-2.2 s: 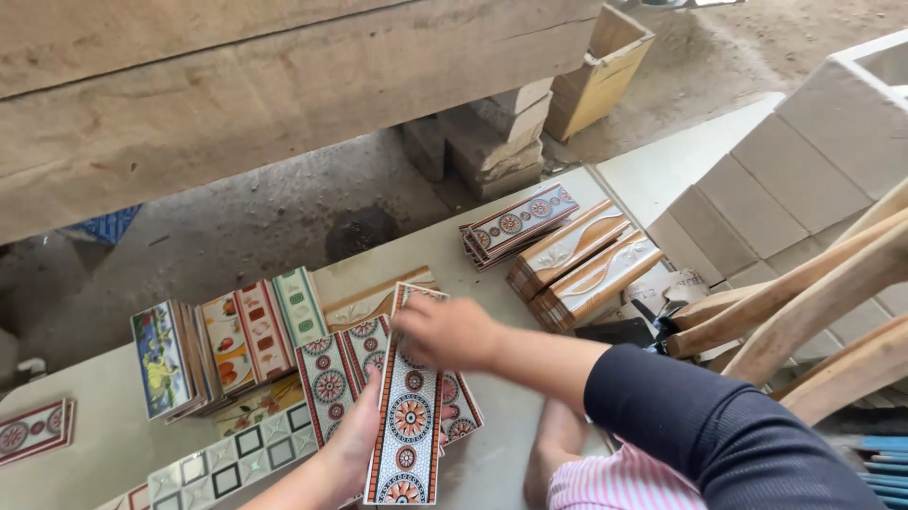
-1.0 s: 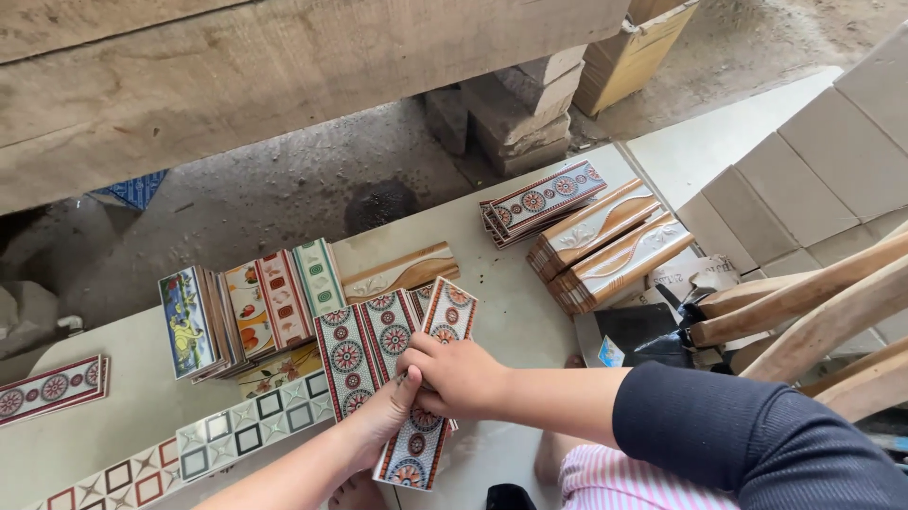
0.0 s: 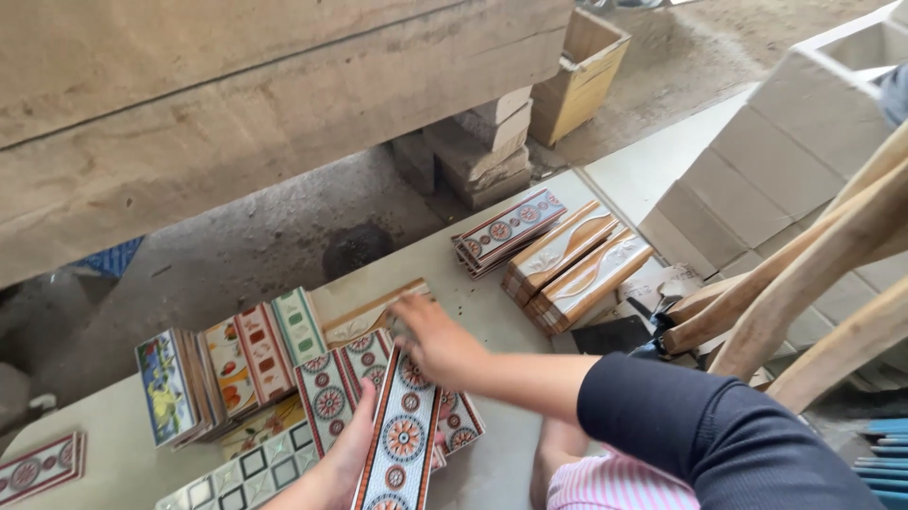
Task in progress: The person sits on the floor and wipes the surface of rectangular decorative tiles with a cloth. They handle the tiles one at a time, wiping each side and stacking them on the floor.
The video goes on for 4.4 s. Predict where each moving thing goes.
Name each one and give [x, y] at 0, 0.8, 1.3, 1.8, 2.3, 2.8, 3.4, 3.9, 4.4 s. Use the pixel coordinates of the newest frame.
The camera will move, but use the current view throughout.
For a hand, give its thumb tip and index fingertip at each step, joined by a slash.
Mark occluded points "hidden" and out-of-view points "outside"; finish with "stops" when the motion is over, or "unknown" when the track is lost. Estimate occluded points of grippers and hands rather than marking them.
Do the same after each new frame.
orange medallion border tile: [406, 418] [432, 386] [396, 359] [367, 368] [367, 366] [370, 371] [384, 394] [395, 386] [404, 361]
grey-green wiping cloth: [397, 324] [448, 312] [373, 369] [378, 463] [383, 467] [388, 463] [385, 401] [378, 392] [412, 306]
left hand: [367, 378]/[439, 399] [395, 369]/[447, 388] [358, 344]/[397, 334] [328, 352]/[386, 342] [328, 356]/[390, 346] [330, 357]/[398, 358] [348, 367]/[362, 376] [361, 355]/[382, 369] [369, 346]/[429, 359]
right hand: [397, 339]/[389, 305] [439, 325]/[442, 306] [374, 393]/[360, 336] [420, 477]/[382, 472] [379, 482]/[348, 440] [389, 470]/[356, 431] [387, 407]/[360, 366] [385, 406]/[368, 358] [406, 311]/[412, 273]

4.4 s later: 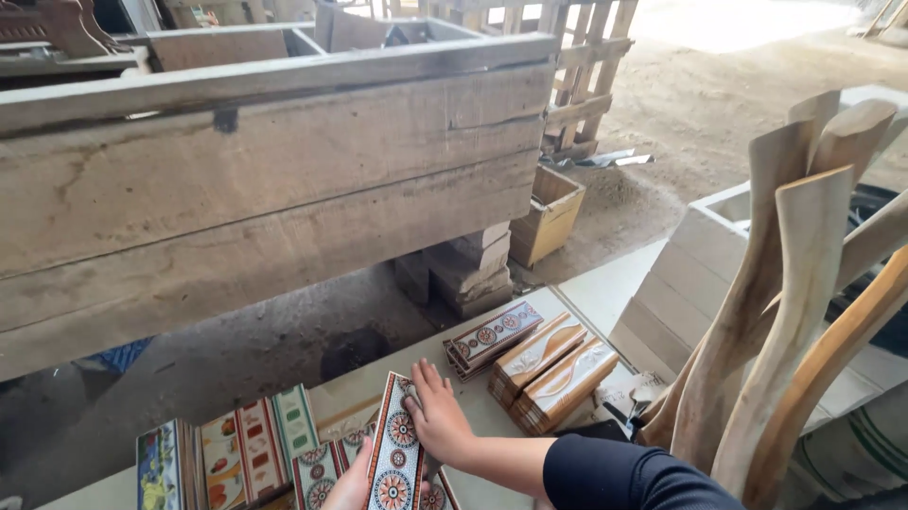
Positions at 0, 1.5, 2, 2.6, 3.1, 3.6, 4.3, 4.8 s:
orange medallion border tile: [399, 450] [383, 483] [400, 485] [417, 486] [413, 484] [417, 499] [389, 454] [372, 457]
grey-green wiping cloth: [411, 392] [363, 406] [387, 452] [428, 487] [438, 460] [471, 424] [387, 388] [361, 407]
left hand: [368, 434]/[421, 449] [364, 497]/[415, 506] unknown
right hand: [406, 396]/[412, 363] [363, 489]/[374, 467] outside/[346, 444] [382, 485]/[372, 444] [396, 463]/[398, 436] [428, 401]/[452, 399] [371, 479]/[363, 423] [359, 507]/[341, 453]

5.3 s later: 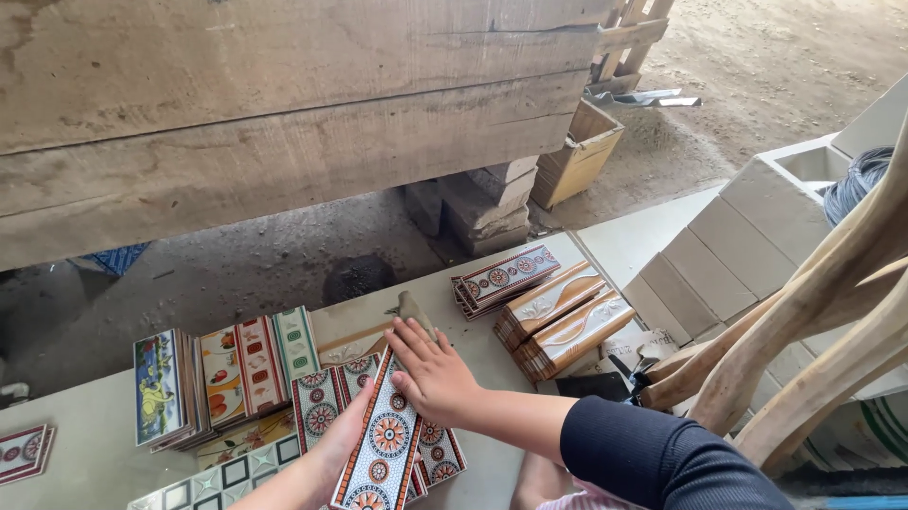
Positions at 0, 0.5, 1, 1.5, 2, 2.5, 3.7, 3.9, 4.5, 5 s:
orange medallion border tile: [392, 422] [420, 431] [402, 401] [436, 427] [430, 429] [405, 401] [412, 416] [437, 434] [446, 438] [405, 453]
grey-green wiping cloth: [411, 319] [477, 413] [450, 381] [453, 454] [401, 431] [432, 386] [425, 444] [432, 463] [414, 369] [462, 356]
left hand: [375, 377]/[423, 404] [400, 401]/[439, 419] [380, 377]/[423, 395] [444, 453]/[429, 447] [440, 456]/[409, 366] [429, 435]/[402, 364] [422, 443]/[412, 381] [442, 461]/[445, 403] [463, 499]/[487, 506] [441, 472]/[477, 444]
right hand: [390, 372]/[385, 331] [443, 331]/[449, 365] [469, 324]/[437, 343] [448, 350]/[430, 384] [418, 353]/[395, 384] [468, 325]/[447, 347] [413, 347]/[392, 360] [430, 339]/[403, 390] [438, 337]/[429, 350] [476, 311]/[457, 324]

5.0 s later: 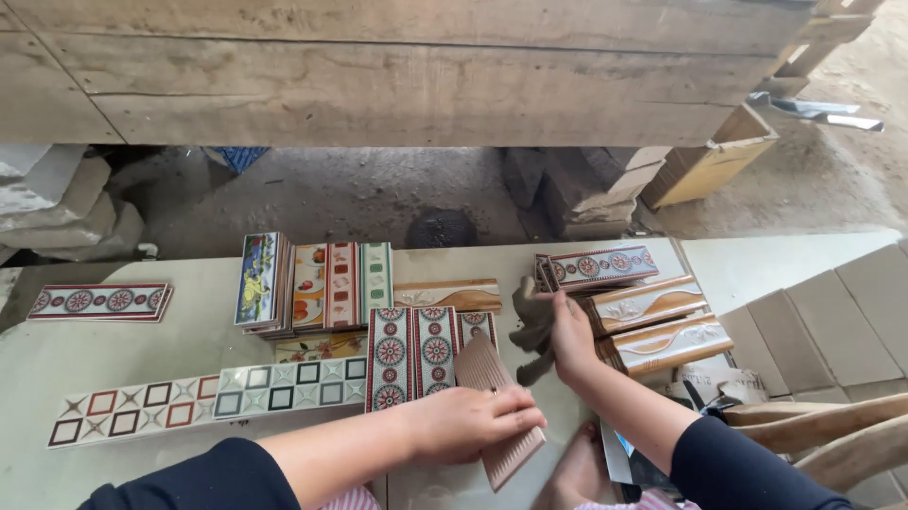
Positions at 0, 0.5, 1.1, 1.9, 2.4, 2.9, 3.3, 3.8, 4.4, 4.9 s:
orange medallion border tile: [497, 408] [466, 336] [462, 345] [493, 363] [485, 373] [478, 381] [475, 376] stops
grey-green wiping cloth: [533, 330] [491, 345] [492, 411] [514, 427] [535, 440] [531, 442] [520, 434] [542, 396] [547, 263] [567, 263]
left hand: [494, 434]/[538, 420] [484, 373]/[458, 300] [467, 361]/[444, 304] [451, 341]/[459, 330] [446, 345]/[457, 338] [451, 352]/[462, 349] [451, 352]/[461, 351] [443, 355]/[453, 354] [474, 422]/[483, 419] [463, 409]/[478, 408]
right hand: [561, 290]/[535, 298] [515, 324]/[486, 309] [510, 355]/[479, 369] [506, 370]/[514, 385] [501, 390]/[507, 384] [494, 400]/[502, 401] [492, 391]/[499, 391] [514, 386]/[522, 376] [570, 287]/[540, 255] [573, 278]/[547, 251]

